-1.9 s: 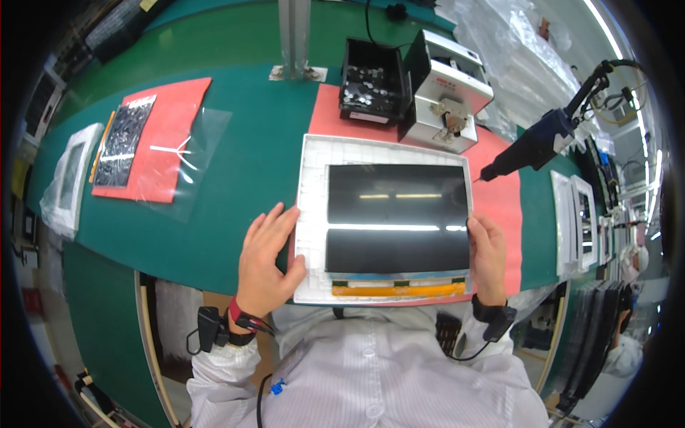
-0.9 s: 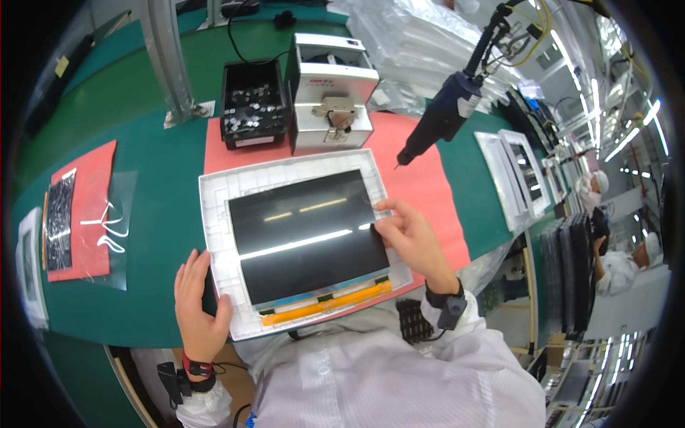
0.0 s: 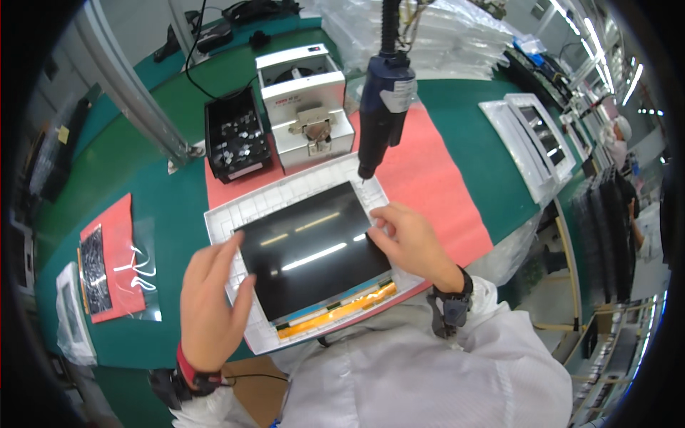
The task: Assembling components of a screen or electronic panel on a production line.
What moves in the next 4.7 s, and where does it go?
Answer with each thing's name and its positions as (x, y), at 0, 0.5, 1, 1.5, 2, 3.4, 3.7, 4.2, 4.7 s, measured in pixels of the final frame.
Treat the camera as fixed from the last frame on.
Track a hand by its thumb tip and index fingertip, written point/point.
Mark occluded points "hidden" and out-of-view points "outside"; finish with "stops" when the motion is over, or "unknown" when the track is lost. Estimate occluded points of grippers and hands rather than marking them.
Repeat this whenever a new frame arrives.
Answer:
clear protective film: (310, 251) (327, 249) (327, 249) (328, 247) (330, 250) (303, 265) (276, 277) (219, 299) (181, 347)
left hand: (247, 284)/(241, 241) (330, 195)/(351, 180) (335, 191)/(349, 182) (343, 188)/(344, 183) (338, 200)/(339, 197) (265, 308)/(267, 303) (227, 313)/(226, 313) (156, 322)/(161, 314) (128, 364)/(122, 351)
right hand: (375, 233)/(375, 216) (369, 235)/(375, 224) (367, 235)/(375, 227) (367, 236)/(375, 230) (369, 245)/(368, 228) (358, 224)/(360, 200) (355, 227)/(359, 203) (364, 226)/(363, 198) (366, 224)/(367, 196)

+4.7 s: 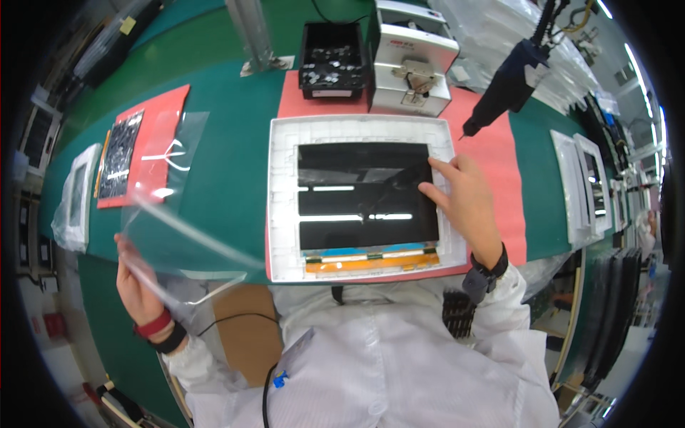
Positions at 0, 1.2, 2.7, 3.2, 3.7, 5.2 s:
clear protective film: (184, 255) (573, 294) hidden hidden hidden hidden
translucent plastic waste bag: (544, 273) (544, 273) (513, 278) (520, 276) (510, 285) (524, 277)
left hand: (120, 255)/(120, 239) (218, 216)/(224, 215) (372, 347)/(364, 341) (502, 283)/(491, 297) (518, 295)/(513, 299) (492, 292)/(488, 294)
right hand: (428, 188)/(438, 163) (574, 298)/(576, 293) (513, 267)/(520, 250) (495, 283)/(499, 255) (504, 278)/(498, 260) (514, 277)/(514, 273)

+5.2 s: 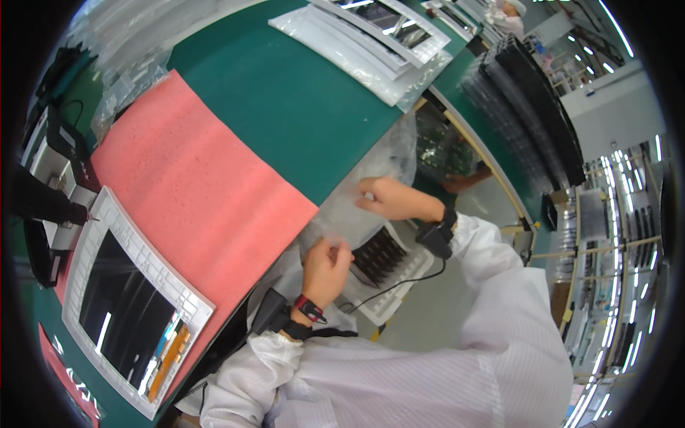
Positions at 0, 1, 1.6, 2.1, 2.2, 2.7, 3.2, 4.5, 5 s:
translucent plastic waste bag: (369, 193) (386, 186) (376, 188) stops
left hand: (345, 244)/(345, 247) (374, 244)/(377, 233) (334, 361)/(333, 336) (255, 418)/(235, 384) outside/(169, 415) (103, 354)/(61, 328) (109, 349)/(67, 322) (59, 235)/(52, 214) (62, 225)/(59, 215)
right hand: (360, 203)/(357, 197) (458, 181)/(461, 175) (285, 279)/(280, 290) (166, 289)/(168, 300) (159, 264)/(166, 265) (159, 122)/(166, 118) (171, 120)/(174, 122) (135, 148)/(144, 151) (130, 153)/(140, 154)

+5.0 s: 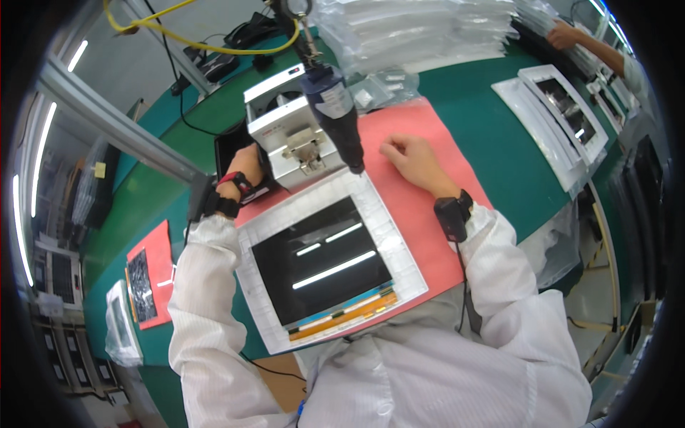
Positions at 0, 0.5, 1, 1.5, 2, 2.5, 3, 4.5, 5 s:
handful of small metal clips: hidden hidden hidden hidden hidden (239, 150) (237, 254) (258, 266) hidden
left hand: (261, 163)/(260, 153) (252, 150)/(255, 150) (254, 144)/(255, 148) (245, 135)/(247, 144) (250, 146)/(250, 146) (237, 137)/(242, 150) (235, 236)/(243, 240) (252, 244)/(265, 252) (245, 241)/(257, 252)
right hand: (385, 147)/(388, 151) (386, 148)/(390, 153) (389, 146)/(392, 151) (388, 145)/(391, 150) (388, 147)/(391, 149) (388, 142)/(389, 146) (318, 284)/(330, 278) (272, 247)/(261, 242) (264, 242)/(255, 241)

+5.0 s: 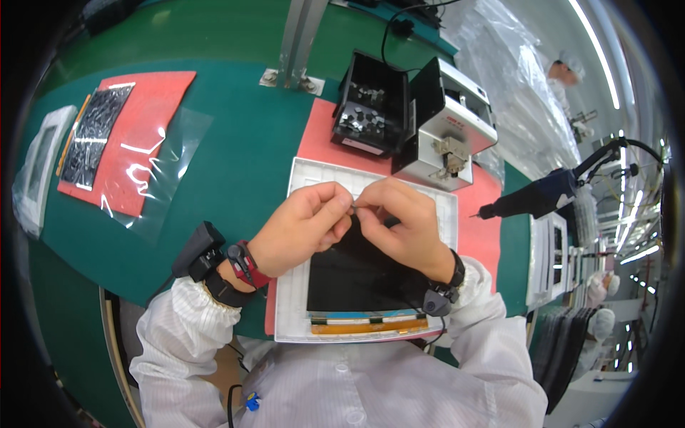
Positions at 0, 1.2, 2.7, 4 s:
handful of small metal clips: hidden (289, 178) (332, 238) (297, 197)
small metal clip: (353, 208) (336, 199) stops
small metal clip: hidden hidden (342, 217) (387, 198)
left hand: (348, 194)/(351, 216) (290, 138)/(298, 162) (343, 221)/(369, 224) (297, 159)/(314, 180)
right hand: (364, 211)/(361, 203) (351, 203)/(350, 198) (354, 226)/(353, 215) (397, 205)/(393, 195)

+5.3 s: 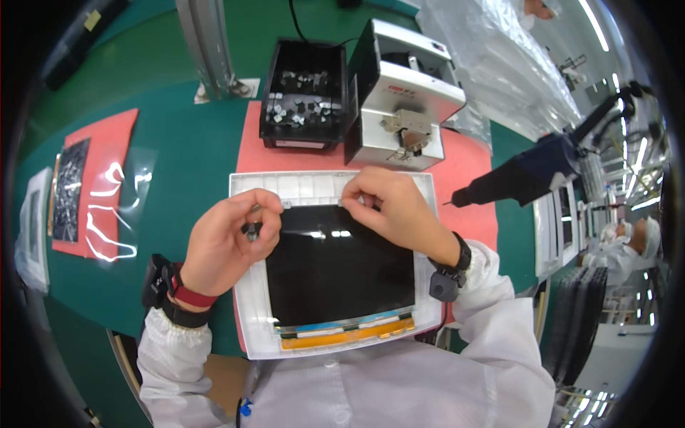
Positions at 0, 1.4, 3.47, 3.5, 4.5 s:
handful of small metal clips: (252, 229) (335, 252) (291, 246) (291, 247) (296, 239)
small metal clip: hidden (335, 223) (388, 202) stops
left hand: (245, 194)/(275, 208) (332, 227)/(333, 231) (298, 226)/(305, 227) (298, 226)/(305, 227) (300, 219)/(314, 223)
right hand: (351, 203)/(353, 200) (344, 222)/(342, 216) (399, 206)/(398, 200) stops

